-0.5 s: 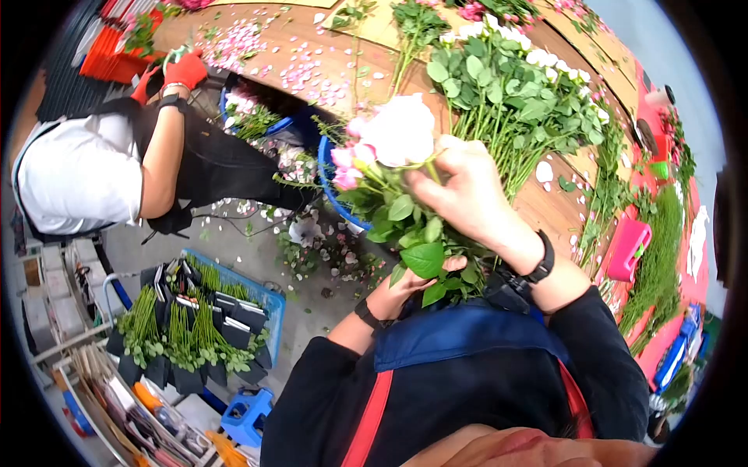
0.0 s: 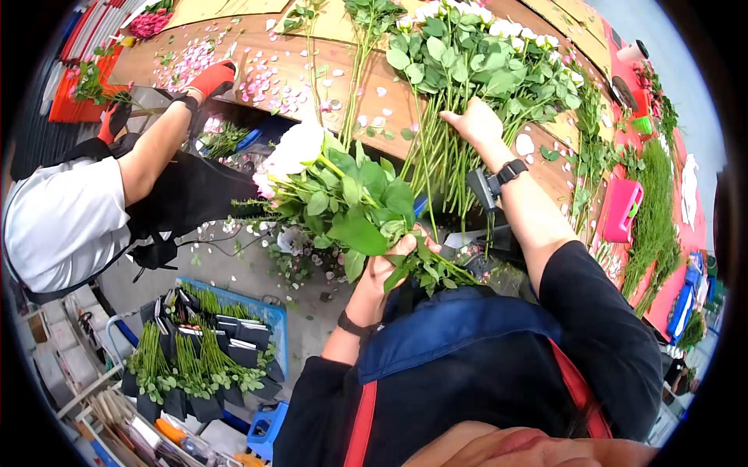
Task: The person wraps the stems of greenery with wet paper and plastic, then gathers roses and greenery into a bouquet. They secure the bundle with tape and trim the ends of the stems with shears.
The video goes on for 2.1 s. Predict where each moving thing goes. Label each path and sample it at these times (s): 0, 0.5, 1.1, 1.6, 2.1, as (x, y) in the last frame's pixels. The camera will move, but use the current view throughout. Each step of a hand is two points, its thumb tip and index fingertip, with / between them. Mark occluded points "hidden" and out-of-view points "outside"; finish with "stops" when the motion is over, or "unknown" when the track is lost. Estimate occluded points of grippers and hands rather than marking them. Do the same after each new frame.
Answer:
bouquet of roses and greenery: (345, 204) (370, 180) (365, 195) (400, 238) (531, 227)
long-stemmed white rose: hidden hidden hidden (530, 52) (568, 226)
left hand: (411, 238)/(423, 237) (426, 208)/(440, 217) (420, 217)/(431, 220) (457, 253)/(464, 258) (566, 252)/(569, 242)
right hand: (447, 112)/(472, 112) (451, 114)/(465, 120) (442, 116)/(458, 107) (548, 132)/(541, 126) (591, 297)/(588, 291)

